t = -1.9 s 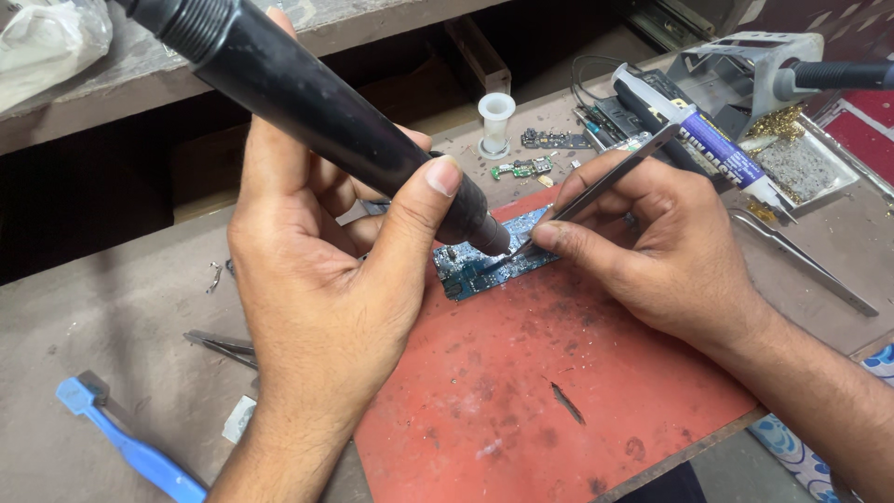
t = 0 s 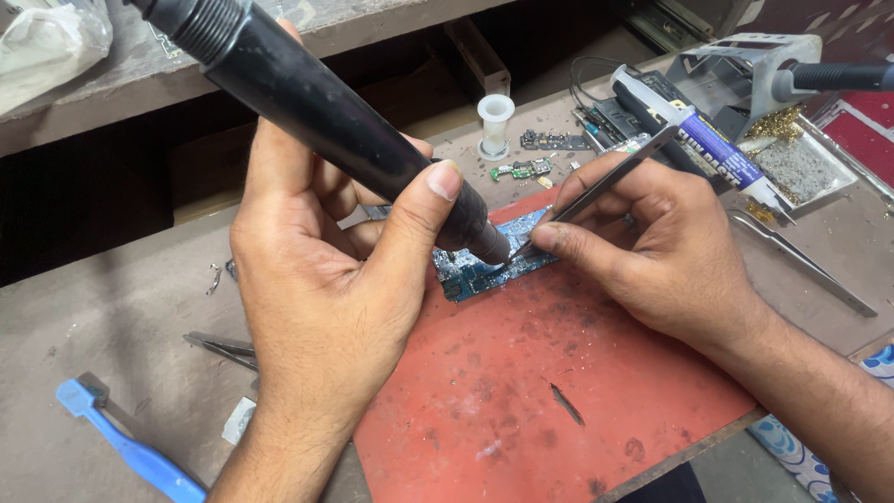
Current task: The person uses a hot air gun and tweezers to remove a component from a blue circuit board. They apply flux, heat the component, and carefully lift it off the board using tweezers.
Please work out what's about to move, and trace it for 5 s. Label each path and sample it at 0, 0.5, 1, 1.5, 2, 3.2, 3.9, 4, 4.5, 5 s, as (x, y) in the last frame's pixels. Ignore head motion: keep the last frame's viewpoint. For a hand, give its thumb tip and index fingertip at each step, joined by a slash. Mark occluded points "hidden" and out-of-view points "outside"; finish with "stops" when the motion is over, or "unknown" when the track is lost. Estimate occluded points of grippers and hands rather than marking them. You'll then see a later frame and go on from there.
left hand: (437, 165)/(384, 114) (430, 168)/(353, 74) (436, 171)/(363, 86) (433, 162)/(352, 69) (439, 167)/(344, 63) (432, 161)/(333, 56) (437, 169)/(329, 49) (438, 168)/(321, 40) (436, 167)/(333, 54) (431, 167)/(299, 39)

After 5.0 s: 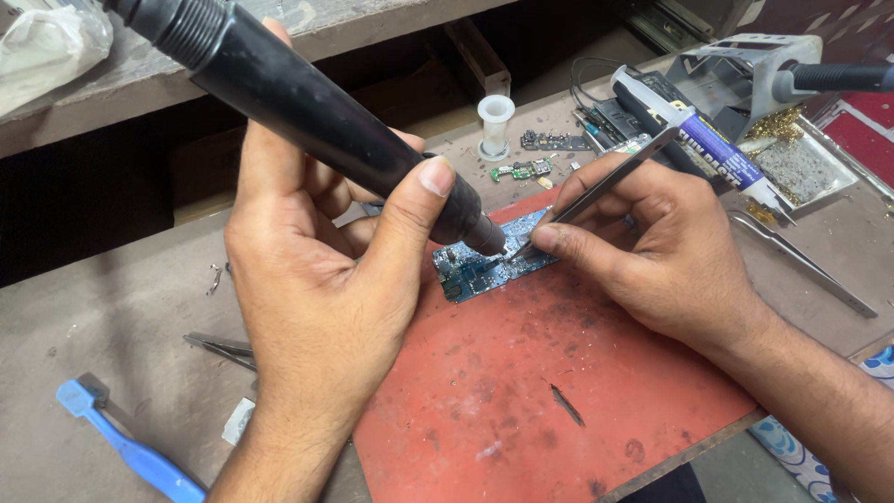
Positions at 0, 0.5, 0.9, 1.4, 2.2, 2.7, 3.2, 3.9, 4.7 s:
black hot air gun: (320, 120) (331, 125) (335, 128) (329, 124) (326, 125) (334, 130) (317, 121) (282, 119) (248, 124)
metal tweezers: (596, 190) (598, 189) (597, 190) (599, 190) (599, 190) (598, 191) (599, 191) (602, 193) (615, 181)
left hand: (431, 167)/(299, 38) (437, 169)/(301, 39) (441, 173)/(305, 42) (435, 170)/(298, 42) (436, 169)/(290, 35) (440, 172)/(302, 37) (431, 165)/(289, 37) (412, 151)/(227, 26) (391, 144)/(209, 37)
right hand: (548, 237)/(559, 210) (550, 237)/(561, 207) (548, 238)/(560, 210) (550, 238)/(561, 209) (549, 238)/(562, 210) (549, 238)/(561, 210) (549, 238)/(562, 212) (553, 237)/(565, 214) (562, 225)/(576, 196)

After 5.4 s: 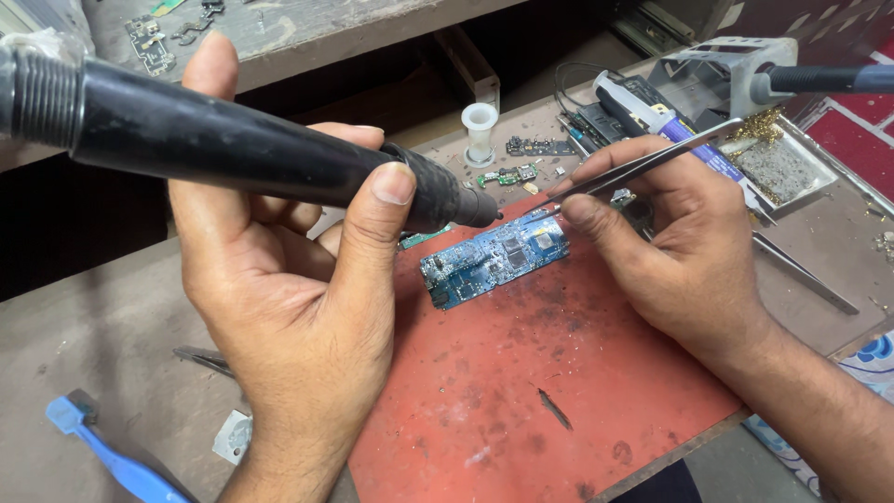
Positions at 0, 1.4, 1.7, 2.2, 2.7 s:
metal tweezers: (629, 169) (685, 137) (679, 141) (678, 145) (689, 131)
right hand: (573, 205)/(581, 175) (640, 176)/(662, 126) (636, 178)/(650, 139) (635, 182)/(649, 148) (634, 168)/(656, 131)

